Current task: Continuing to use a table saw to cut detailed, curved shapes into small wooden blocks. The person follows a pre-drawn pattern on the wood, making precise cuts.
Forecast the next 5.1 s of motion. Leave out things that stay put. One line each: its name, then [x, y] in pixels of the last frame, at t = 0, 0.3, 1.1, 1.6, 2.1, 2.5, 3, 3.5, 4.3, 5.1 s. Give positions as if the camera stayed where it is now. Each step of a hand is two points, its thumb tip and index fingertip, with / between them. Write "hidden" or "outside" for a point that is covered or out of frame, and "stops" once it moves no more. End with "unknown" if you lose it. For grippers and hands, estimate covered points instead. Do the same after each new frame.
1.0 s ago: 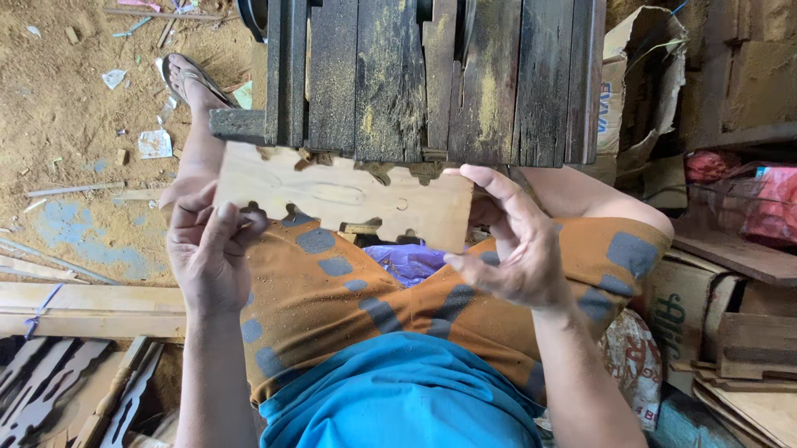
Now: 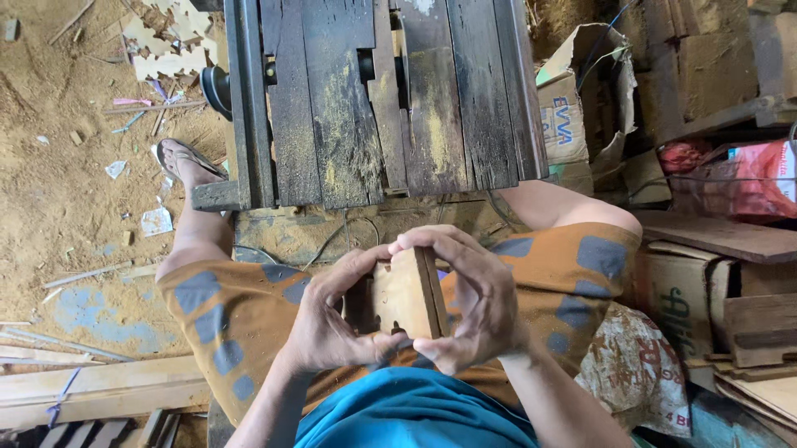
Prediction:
notched light wooden block stack: [401, 296] [414, 270] [413, 258] [428, 249] [435, 247] [435, 269] [395, 261] [413, 222] [396, 179] [397, 170]
left hand: [408, 338]/[395, 250] [425, 312]/[388, 239] [455, 274]/[418, 233] [392, 211]/[387, 187] [383, 187]/[374, 167] [380, 218]/[385, 198] [371, 215]/[374, 202] [386, 203]/[359, 165] [395, 178]/[379, 141] [393, 170]/[380, 132]
right hand: [416, 342]/[409, 243] [441, 323]/[426, 210] [441, 287]/[441, 260] [462, 288]/[458, 259] [477, 295]/[470, 279] [490, 312]/[477, 283] unknown

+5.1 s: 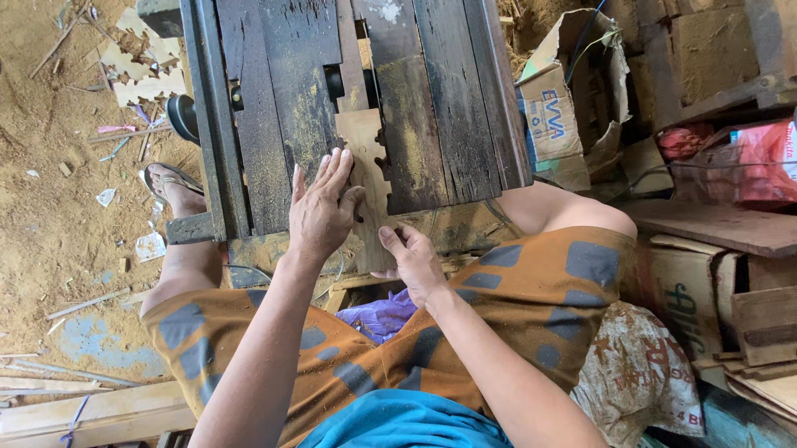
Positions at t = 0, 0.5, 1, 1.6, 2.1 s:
notched light wooden block stack: [370, 189] [371, 186] [369, 182] [368, 176] [350, 181]
left hand: [365, 190]/[349, 152] [364, 187]/[349, 148] [364, 183]/[349, 144] [364, 174]/[348, 136] [329, 187]/[289, 146]
right hand: [378, 227]/[376, 226] [378, 224]/[376, 222] [378, 220]/[375, 221] [377, 212]/[380, 224] [368, 246]/[379, 229]

